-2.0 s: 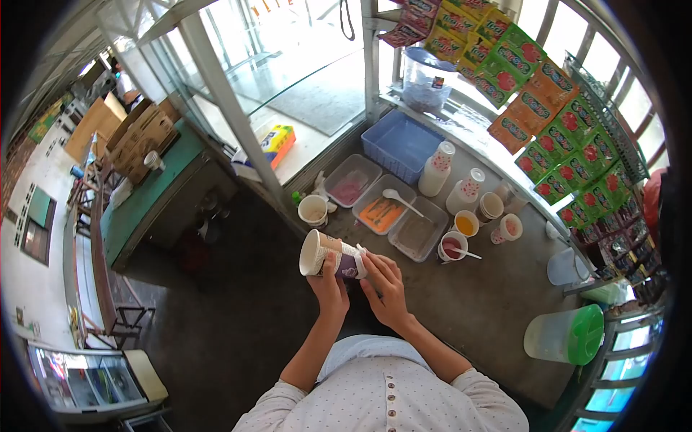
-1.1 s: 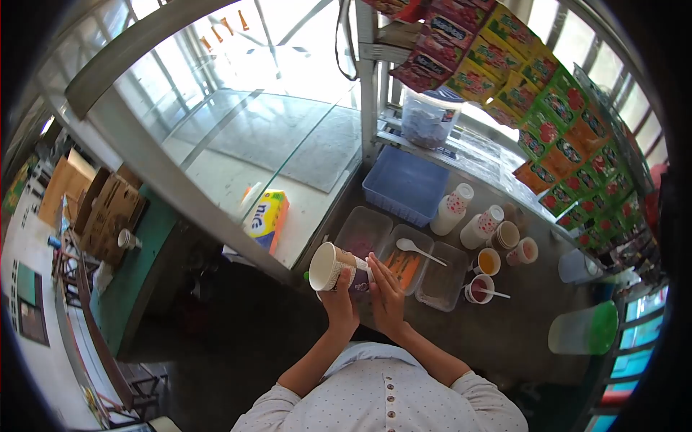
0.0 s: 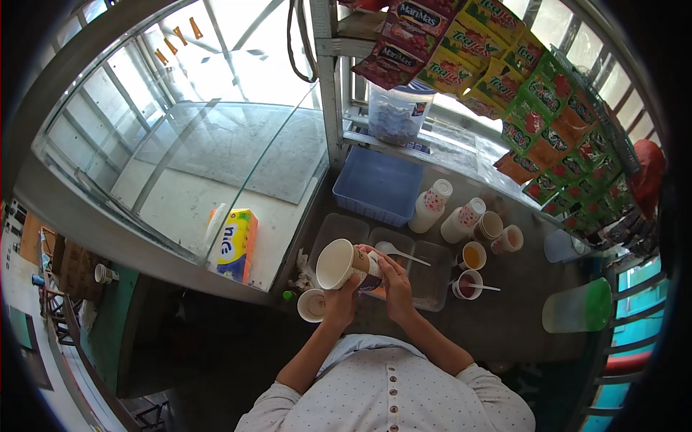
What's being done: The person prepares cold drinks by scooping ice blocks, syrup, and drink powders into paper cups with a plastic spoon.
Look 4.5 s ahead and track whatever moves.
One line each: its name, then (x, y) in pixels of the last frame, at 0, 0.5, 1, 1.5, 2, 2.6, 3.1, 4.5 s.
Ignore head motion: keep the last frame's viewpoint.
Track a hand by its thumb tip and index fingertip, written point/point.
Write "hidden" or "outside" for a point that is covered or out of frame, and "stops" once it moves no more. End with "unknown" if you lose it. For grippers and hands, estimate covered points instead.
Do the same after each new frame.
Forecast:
purple and brown printed paper cup: (347, 267) (348, 266) (351, 258) (344, 270) (350, 266) (335, 268) (341, 272) (352, 290)
white tissue: (374, 258) (375, 261) (377, 257) (377, 260) (379, 256) (369, 264) (372, 263) (378, 275)
left hand: (356, 275)/(345, 254) (356, 286)/(342, 250) (365, 265)/(350, 245) (352, 282)/(348, 250) (364, 277)/(341, 248) (343, 273)/(331, 249) (336, 286)/(346, 250) (358, 321)/(346, 264)
right hand: (383, 258)/(365, 250) (380, 258)/(363, 252) (387, 259)/(379, 244) (386, 265)/(372, 244) (388, 259)/(370, 247) (373, 274)/(377, 262) (381, 270)/(375, 260) (364, 293)/(370, 272)

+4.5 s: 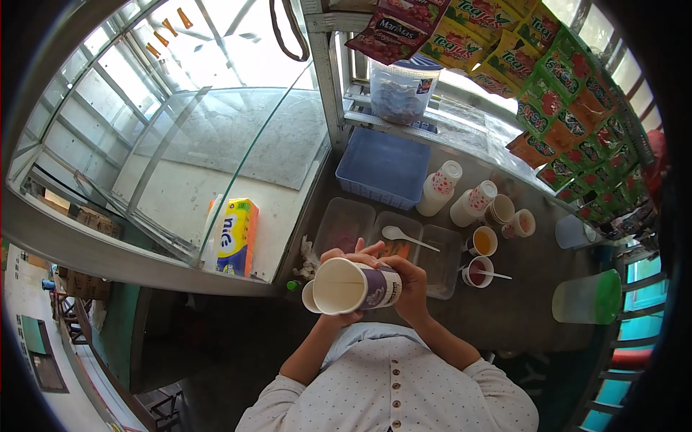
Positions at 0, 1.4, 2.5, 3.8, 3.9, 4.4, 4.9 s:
purple and brown printed paper cup: (355, 286) (339, 265) (333, 253) (393, 321) (401, 323) (412, 322) (399, 304)
white tissue: (384, 267) (369, 260) (365, 252) (506, 227) (505, 232) hidden hidden
left hand: (361, 320)/(348, 258) (319, 277)/(336, 242) (303, 254)/(334, 230) (416, 326)/(379, 289) (425, 330)/(391, 295) (428, 337)/(394, 306) (422, 321)/(378, 290)
right hand: (369, 286)/(374, 264) (383, 275)/(376, 262) (374, 265)/(368, 249) (514, 231)/(511, 224) (513, 235)/(508, 227) (505, 239)/(505, 231) (518, 266)/(500, 258)

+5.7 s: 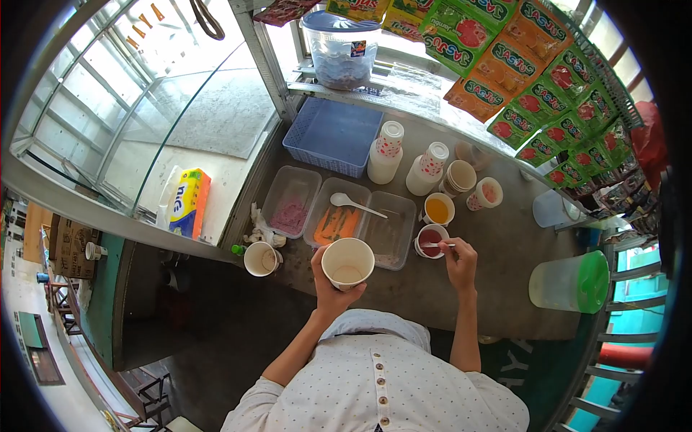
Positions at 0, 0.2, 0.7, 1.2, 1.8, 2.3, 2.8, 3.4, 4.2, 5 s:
purple and brown printed paper cup: (348, 264) (344, 267) (344, 271) (345, 275) (346, 275) (347, 274) (347, 276) (348, 279) hidden (355, 285)
white plastic spoon: (438, 245) (444, 244) (450, 241) (450, 239) (454, 237) (455, 241) (460, 238) (460, 238) (457, 236) (488, 248)
right hand: (441, 244)/(443, 243) (446, 243)/(448, 242) (466, 238)/(463, 239) (469, 235)/(466, 231) (482, 236)/(474, 233) (491, 236)/(483, 234) (495, 237)/(489, 236) (497, 238)/(486, 236) (495, 240)/(485, 236) (521, 236)/(513, 234)

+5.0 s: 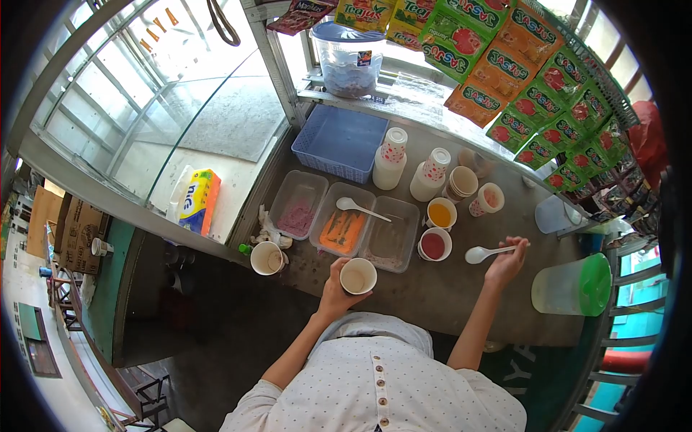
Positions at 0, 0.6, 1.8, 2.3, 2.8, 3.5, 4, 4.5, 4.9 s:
purple and brown printed paper cup: (358, 276) (339, 274) stops
white plastic spoon: (490, 252) (486, 257) (395, 246) (367, 257) (368, 253) (382, 270) (386, 265) (394, 278) (393, 272)
white tissue: hidden hidden (362, 271) (366, 255) (359, 253) (349, 259) (353, 255) (368, 282) (370, 280)
left hand: (371, 291)/(347, 258) (363, 295)/(332, 256) (353, 256)/(360, 251) (341, 258)/(348, 246) (351, 269)/(355, 248) (354, 259)/(345, 245) (355, 259)/(329, 246) (365, 285)/(358, 262) (367, 283)/(358, 265)
right hand: (522, 239)/(514, 237) (455, 223)/(461, 223) (464, 278)/(434, 269) (432, 265)/(403, 278) (430, 263)/(401, 274) (418, 273)/(386, 278) (435, 268)/(402, 275) (437, 261)/(416, 282) (423, 250)/(412, 277)

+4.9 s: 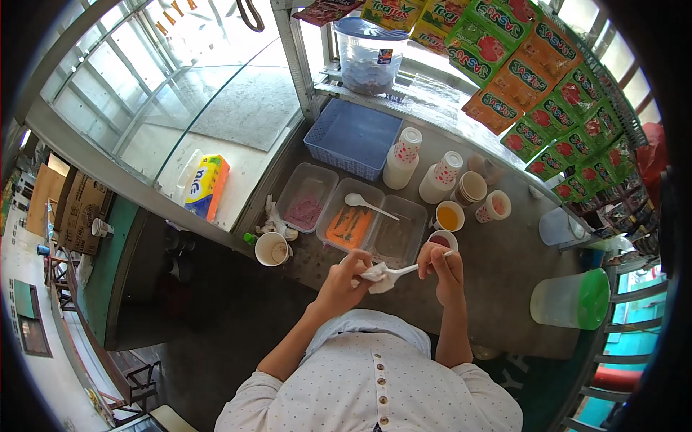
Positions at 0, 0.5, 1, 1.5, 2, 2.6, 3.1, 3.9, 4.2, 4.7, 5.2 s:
purple and brown printed paper cup: (348, 262) (348, 262) (348, 262) (348, 262) (348, 262) (348, 262) (339, 255) (314, 248) (301, 241) stops
white plastic spoon: (403, 270) (401, 282) (411, 269) (421, 271) (437, 255) (463, 234) (430, 232) (371, 237) (357, 228) (359, 231) (346, 241)
white tissue: (377, 278) (382, 293) (397, 287) (381, 280) (325, 261) (314, 255) (314, 255) hidden hidden hidden hidden
left hand: (373, 280)/(367, 261) (378, 299)/(384, 263) (395, 290)/(384, 263) (375, 281)/(363, 264) (320, 263)/(316, 251) (344, 287)/(333, 252) (362, 279)/(338, 243) (342, 276)/(326, 243) (333, 268)/(315, 236) stops
right hand: (435, 250)/(421, 276) (426, 251)/(421, 275) (416, 249)/(411, 275) (468, 247)/(448, 262) (491, 245)/(467, 256) (508, 250)/(487, 253) (471, 245)/(450, 251) (397, 243)/(384, 241) (377, 230)/(368, 229) (381, 232)/(371, 232) (379, 235)/(366, 237)

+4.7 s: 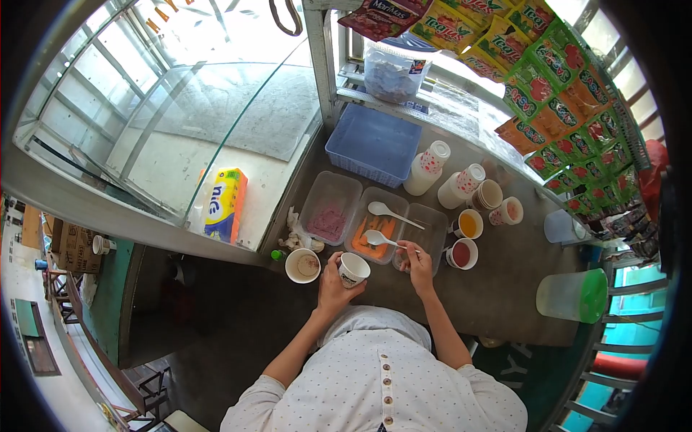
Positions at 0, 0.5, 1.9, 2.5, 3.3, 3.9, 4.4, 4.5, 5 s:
white plastic spoon: (388, 242) (379, 255) (380, 243) (384, 239) (381, 240) (378, 251) (381, 240) (379, 255) (381, 239)

